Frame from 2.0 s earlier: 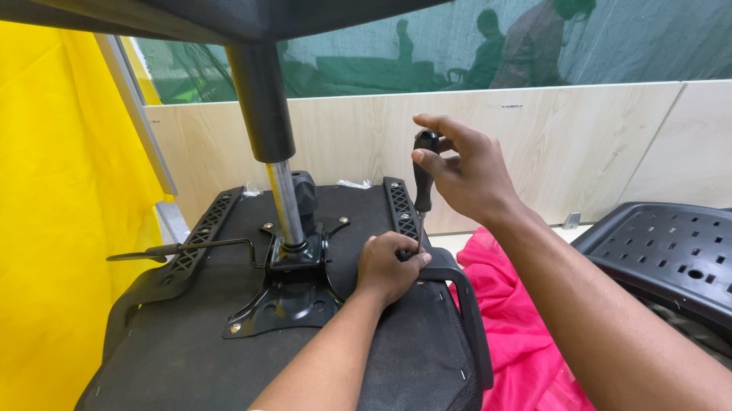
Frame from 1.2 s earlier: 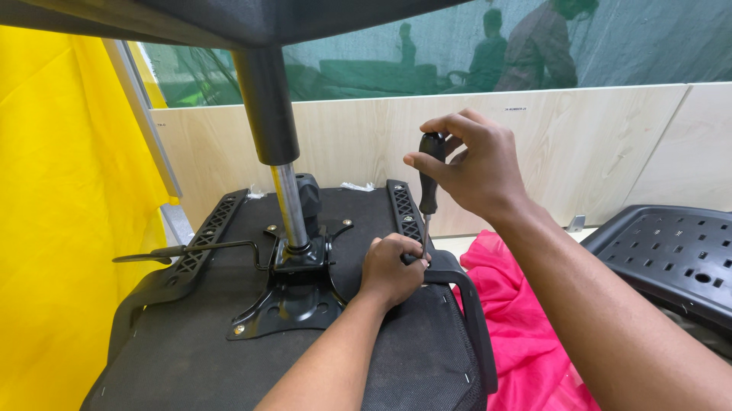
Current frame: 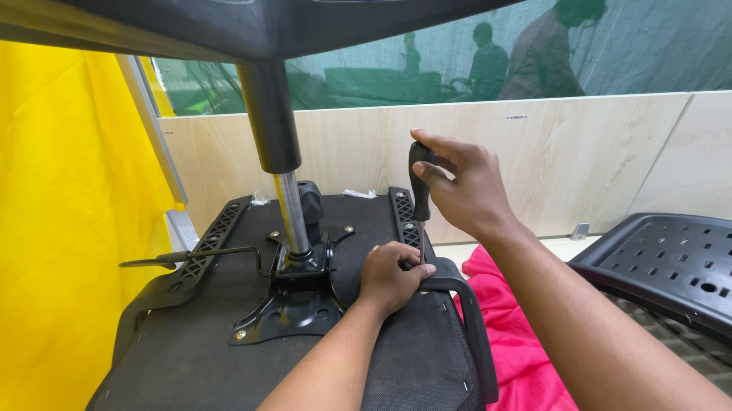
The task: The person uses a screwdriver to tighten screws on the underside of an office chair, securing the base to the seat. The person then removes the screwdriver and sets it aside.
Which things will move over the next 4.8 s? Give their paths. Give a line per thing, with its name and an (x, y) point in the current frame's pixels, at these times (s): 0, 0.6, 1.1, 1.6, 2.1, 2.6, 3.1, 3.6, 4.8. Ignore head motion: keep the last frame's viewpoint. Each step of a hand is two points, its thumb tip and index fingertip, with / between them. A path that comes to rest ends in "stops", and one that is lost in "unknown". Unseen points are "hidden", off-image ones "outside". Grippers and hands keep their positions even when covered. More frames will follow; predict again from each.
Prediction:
right hand: (413, 162)/(410, 125) (406, 166)/(411, 139) (417, 161)/(403, 132) (412, 156)/(403, 134) (407, 163)/(408, 139) (400, 161)/(388, 139) (413, 161)/(404, 142) (393, 174)/(390, 142) (400, 173)/(398, 149)

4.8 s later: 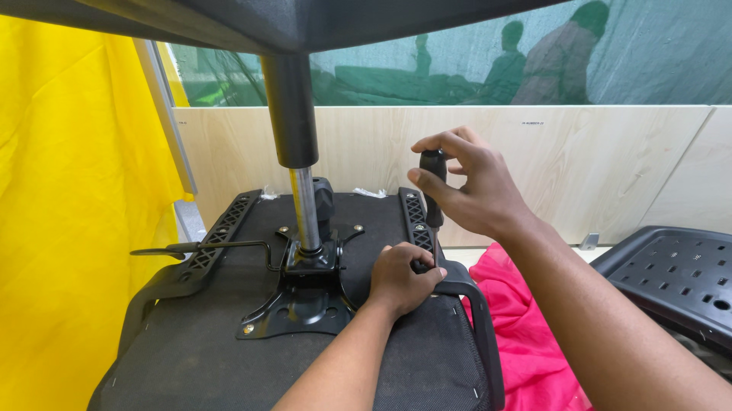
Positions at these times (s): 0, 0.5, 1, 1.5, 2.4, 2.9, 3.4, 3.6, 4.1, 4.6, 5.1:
left hand: (442, 274)/(430, 270) (445, 274)/(430, 270) (446, 277)/(431, 272) (443, 277)/(431, 272) (422, 273)/(433, 270) (425, 272)/(432, 271) (437, 273)/(432, 269) (436, 272)/(431, 269) (441, 272)/(430, 270) (449, 273)/(428, 269) (452, 274)/(429, 269)
right hand: (419, 175)/(419, 151) (427, 173)/(415, 142) (423, 171)/(423, 152) (439, 161)/(428, 137) (431, 157)/(429, 138) (424, 159)/(420, 141) (433, 159)/(427, 138) (421, 161)/(425, 140) (429, 162)/(423, 142) (429, 159)/(420, 143) (414, 171)/(419, 146)

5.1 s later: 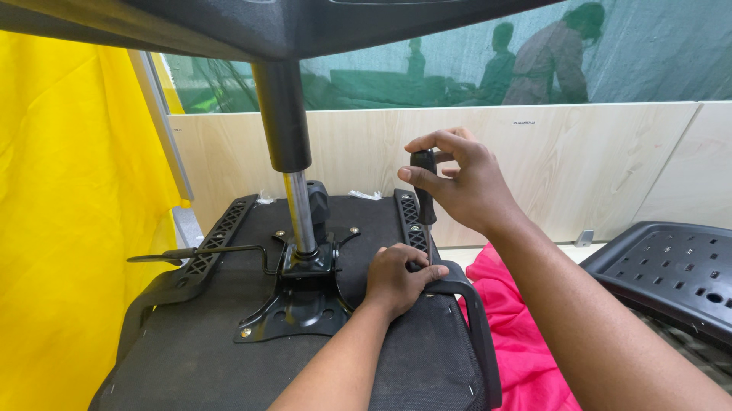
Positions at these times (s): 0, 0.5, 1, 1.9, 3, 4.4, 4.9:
left hand: (446, 273)/(423, 269) (448, 272)/(423, 271) (438, 268)/(429, 266) (442, 273)/(429, 269) (426, 269)/(428, 267) stops
right hand: (405, 173)/(410, 148) (418, 165)/(416, 147) (410, 175)/(406, 146) (417, 169)/(413, 145) (427, 156)/(418, 138) (415, 153)/(404, 144) (403, 161)/(404, 147)

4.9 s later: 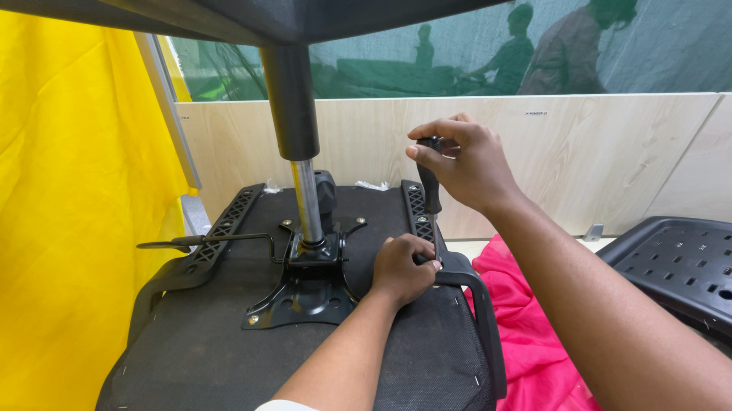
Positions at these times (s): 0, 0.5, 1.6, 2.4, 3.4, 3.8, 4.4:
left hand: (435, 263)/(435, 261) (439, 265)/(434, 262) (443, 265)/(434, 264) (450, 266)/(433, 263) (448, 262)/(433, 257) (452, 264)/(436, 261) (454, 264)/(435, 261)
right hand: (415, 151)/(417, 136) (420, 143)/(410, 134) (423, 157)/(420, 141) (419, 156)/(421, 141) (426, 149)/(432, 139) (435, 147)/(431, 137) (438, 153)/(432, 136)

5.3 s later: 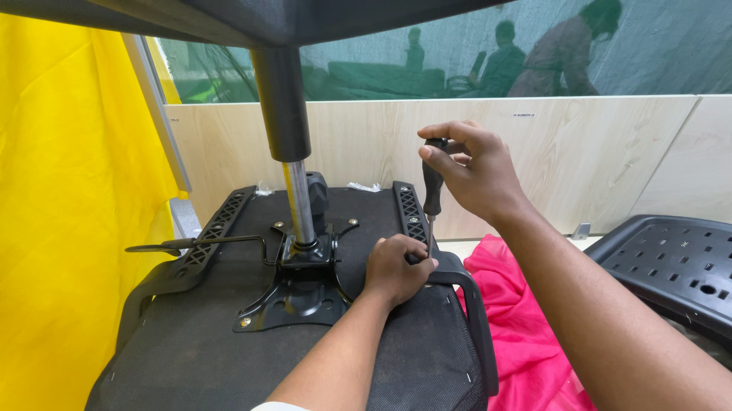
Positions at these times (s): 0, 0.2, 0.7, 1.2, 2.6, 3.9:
right hand: (427, 151)/(425, 135) (428, 144)/(426, 129) (423, 150)/(418, 136) (416, 149)/(419, 134) (416, 153)/(413, 135) (417, 153)/(411, 132)

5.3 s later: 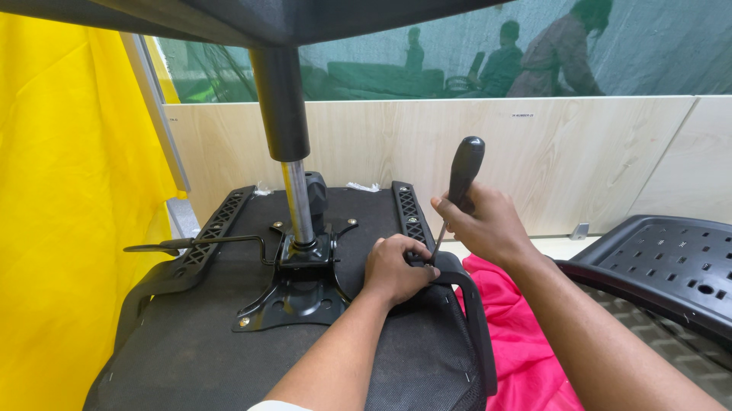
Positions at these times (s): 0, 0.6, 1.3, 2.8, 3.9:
black-handled screwdriver: (455, 196) (460, 198) (450, 202) (501, 318) (523, 304)
left hand: (436, 274)/(425, 261) (436, 276)/(426, 262) (437, 279)/(427, 259) (434, 278)/(427, 265) (422, 255)/(426, 251)
right hand: (435, 199)/(444, 205) (436, 204)/(458, 209) (430, 203)/(455, 212) (472, 300)/(477, 300) (530, 269)/(515, 298)

